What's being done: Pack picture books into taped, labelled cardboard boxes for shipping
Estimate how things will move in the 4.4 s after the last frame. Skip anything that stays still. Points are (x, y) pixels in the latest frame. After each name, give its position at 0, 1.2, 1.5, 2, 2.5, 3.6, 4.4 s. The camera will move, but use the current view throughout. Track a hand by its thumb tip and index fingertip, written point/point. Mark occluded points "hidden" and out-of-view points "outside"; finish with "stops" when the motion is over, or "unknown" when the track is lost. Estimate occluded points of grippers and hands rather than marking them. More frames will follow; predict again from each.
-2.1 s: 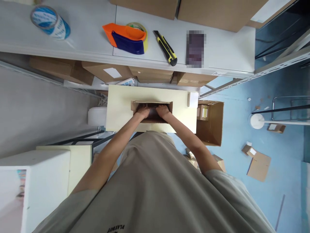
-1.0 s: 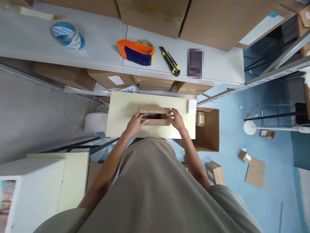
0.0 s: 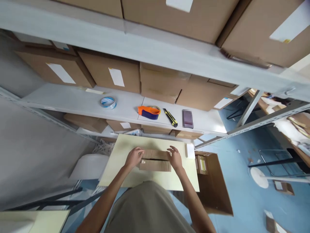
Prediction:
orange and blue tape dispenser: (149, 113) (150, 156) (150, 161) (149, 171) (153, 174) (154, 158) (158, 157)
left hand: (143, 152)/(146, 153) (144, 168)/(144, 166) (143, 165)/(144, 163) (145, 161)/(146, 162) (140, 161)/(141, 164) (139, 158)/(139, 161) (150, 163)/(150, 154)
right hand: (168, 151)/(165, 150) (147, 163)/(149, 160) (148, 169)/(151, 165) (150, 181)/(154, 175) (152, 174)/(160, 176) (149, 159)/(159, 160) (153, 159)/(163, 159)

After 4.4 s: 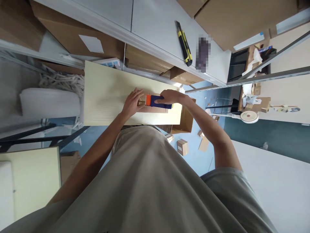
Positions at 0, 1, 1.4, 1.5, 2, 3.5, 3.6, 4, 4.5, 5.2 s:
small brown cardboard box: (151, 105) (152, 103) (153, 104) (154, 103) (178, 111) (154, 105) (158, 103) (165, 98) (159, 97) (158, 97)
orange and blue tape dispenser: (158, 101) (180, 105) (172, 108) (171, 106) (174, 56) (152, 26) stops
left hand: (148, 106)/(146, 97) (148, 108)/(143, 99) (145, 107)/(144, 99) (147, 108)/(146, 98) (182, 84)/(194, 68) (141, 103)/(141, 105) (144, 105)/(144, 105) (148, 106)/(149, 106) (146, 107)/(146, 107) (161, 107)/(158, 99)
right hand: (154, 103)/(164, 103) (178, 109)/(185, 108) (171, 109)/(173, 109) (174, 109)/(175, 110) (184, 75)/(183, 67) (170, 106)/(164, 107) (173, 108)/(168, 108) (174, 114)/(171, 113) (170, 110)/(167, 108) (180, 102)/(180, 93)

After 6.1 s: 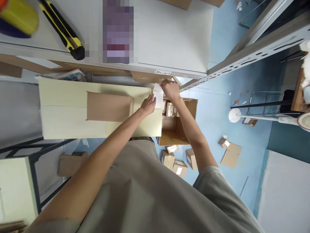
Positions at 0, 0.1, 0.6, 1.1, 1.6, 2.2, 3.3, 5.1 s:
white shipping label: (158, 96) (158, 96) (158, 95) (158, 94) (158, 94) (168, 97) (104, 127) (54, 144)
left hand: (153, 107)/(155, 98) (154, 106)/(155, 96) (155, 103)/(156, 94) (160, 106)/(156, 94) (160, 106)/(157, 95) (160, 107)/(157, 97) (76, 148)/(80, 146) outside
right hand: (162, 85)/(163, 85) (162, 84)/(162, 85) (162, 82)/(161, 83) (163, 83)/(162, 83) (163, 83)/(160, 83) (173, 96)/(172, 94) (103, 124)/(113, 124) (29, 164)/(35, 164)

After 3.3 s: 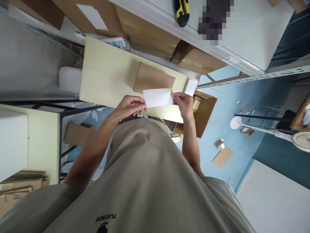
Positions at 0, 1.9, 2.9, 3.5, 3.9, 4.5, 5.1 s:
white shipping label: (158, 98) (106, 100) (103, 97) (113, 94) (134, 99) (153, 83) (153, 83)
left hand: (147, 107)/(145, 108) (51, 47)/(51, 56) (90, 100)/(89, 101) (99, 93)/(97, 94) (127, 93)/(125, 93) (143, 80)/(143, 81) (143, 79)/(143, 81)
right hand: (171, 93)/(171, 97) (113, 110)/(114, 112) (127, 102)/(129, 103) (129, 98)/(131, 103) (142, 108)/(142, 110) (164, 86)/(163, 91) (163, 88)/(163, 91)

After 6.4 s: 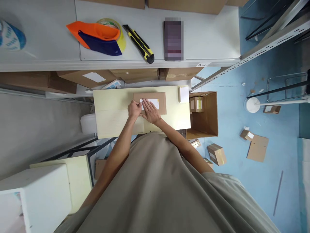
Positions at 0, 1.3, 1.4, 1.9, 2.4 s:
small brown cardboard box: (150, 104) (150, 104) (150, 104) (150, 104) (159, 118)
left hand: (141, 104)/(139, 105) (151, 112)/(148, 102) (151, 112)/(151, 103) (141, 121)/(133, 111) (145, 121)/(145, 113)
right hand: (140, 113)/(142, 102) (152, 116)/(154, 102) (150, 114)/(153, 101) (161, 116)/(171, 107) (175, 125)/(178, 120)

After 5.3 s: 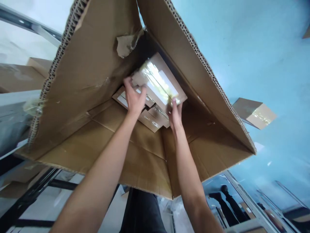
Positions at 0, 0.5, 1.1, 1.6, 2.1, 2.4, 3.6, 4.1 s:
small brown cardboard box: (159, 83) (176, 102) (176, 99) (174, 100) (153, 76) (153, 76) hidden hidden
left hand: (146, 86)/(136, 76) (163, 102)/(164, 93) (165, 98)/(170, 92) (156, 99)/(154, 88) (156, 122)/(153, 115) (171, 163)/(174, 160) outside outside
right hand: (175, 99)/(179, 94) (180, 113)/(200, 110) (173, 117)/(194, 105) (174, 118)/(193, 107) (156, 94)/(165, 90) (170, 140)/(171, 138) outside outside

